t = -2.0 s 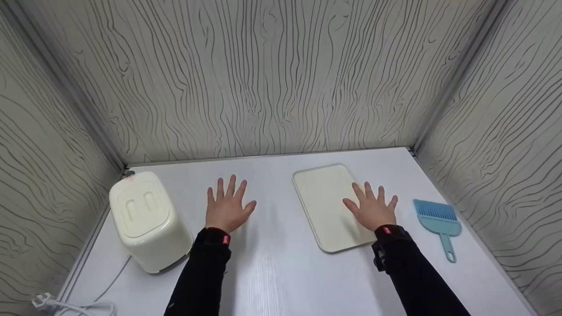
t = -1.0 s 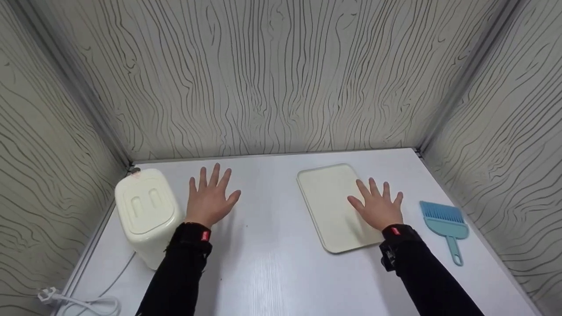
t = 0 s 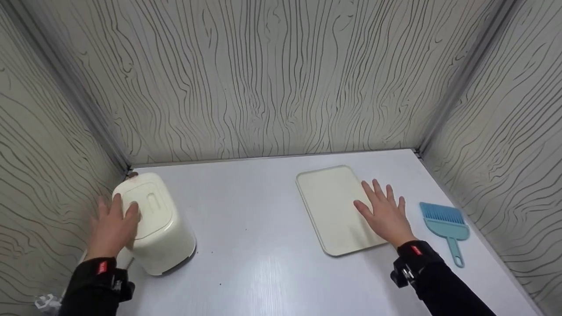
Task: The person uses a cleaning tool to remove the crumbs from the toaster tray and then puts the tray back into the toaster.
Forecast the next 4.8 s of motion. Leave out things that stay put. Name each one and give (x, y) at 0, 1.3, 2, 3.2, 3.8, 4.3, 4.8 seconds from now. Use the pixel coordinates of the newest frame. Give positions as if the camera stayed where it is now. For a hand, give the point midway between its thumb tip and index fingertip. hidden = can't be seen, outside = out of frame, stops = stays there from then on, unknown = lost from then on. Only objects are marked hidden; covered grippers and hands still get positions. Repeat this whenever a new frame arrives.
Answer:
cream toaster: (155, 223) (208, 216) (253, 213) (263, 209) stops
left hand: (133, 205) (189, 204) (237, 200) (249, 197) stops
right hand: (366, 200) (307, 224) (288, 224) (304, 229) (300, 235) (299, 238) (299, 241)

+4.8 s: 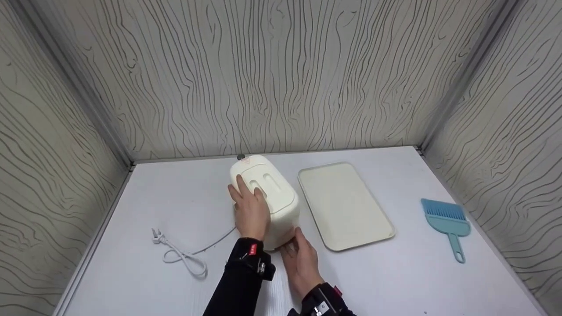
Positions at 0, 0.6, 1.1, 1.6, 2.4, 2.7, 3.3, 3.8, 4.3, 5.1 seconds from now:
right hand: (302, 236) (295, 242) (295, 243) (295, 243) (294, 243) (293, 244) (292, 248) (292, 252) (296, 257) (300, 265)

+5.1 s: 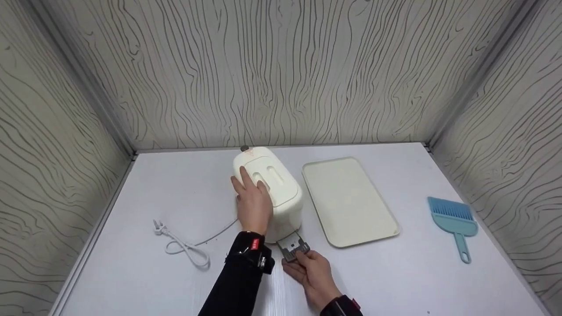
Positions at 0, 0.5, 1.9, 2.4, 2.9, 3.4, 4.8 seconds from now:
metal crumb tray with gray handle: (291, 243) (292, 246) (301, 255) (302, 257) (308, 262) (321, 265) (331, 229)
left hand: (257, 182) (256, 181) (256, 181) (256, 182) (257, 181) (257, 182) (322, 246)
right hand: (303, 260) (305, 265) (321, 281) (324, 286) (332, 293) (342, 299) (354, 262)

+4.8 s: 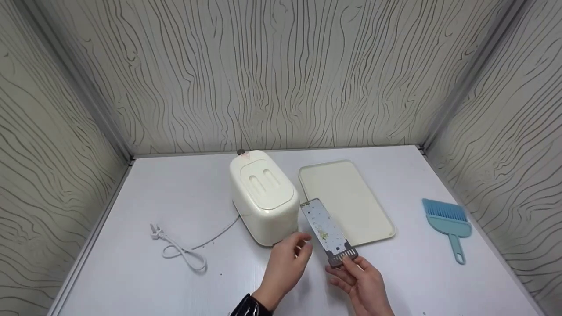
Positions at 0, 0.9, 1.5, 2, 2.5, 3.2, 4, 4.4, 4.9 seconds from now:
left hand: (318, 248) (330, 268) (328, 267) (326, 266) (326, 262) (321, 258) (316, 255) (314, 254) (309, 250)
right hand: (350, 263) (340, 266) (337, 267) (340, 265) (341, 265) (335, 264) (329, 269) (325, 272) (360, 254)

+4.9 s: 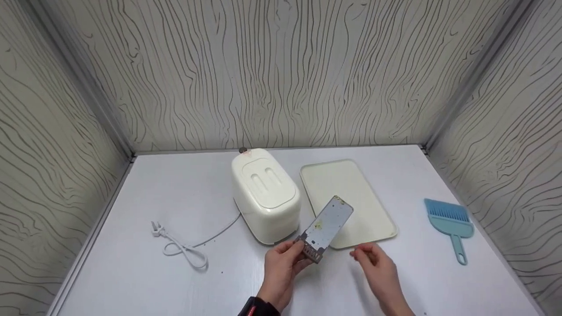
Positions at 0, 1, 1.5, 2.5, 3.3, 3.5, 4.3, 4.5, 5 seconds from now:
cream rectangular tray: (348, 204) (346, 204) (344, 209) (331, 240) stops
right hand: (362, 254) (378, 228) (375, 238) (352, 271) (414, 235) (432, 235) (454, 249) (462, 257) (452, 270)

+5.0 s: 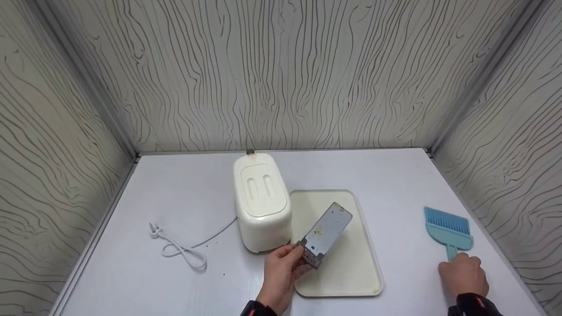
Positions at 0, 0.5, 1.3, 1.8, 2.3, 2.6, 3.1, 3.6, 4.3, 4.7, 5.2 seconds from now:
blue hand brush: (449, 233) (428, 231) (425, 235) (428, 230) (426, 227) (426, 226) (429, 230) (430, 210) (367, 186) (332, 200) (326, 211)
right hand: (457, 276) (446, 267) (453, 223) (448, 216) (439, 223) (438, 224) (441, 224) (444, 207) (386, 182) (351, 193) (345, 203)

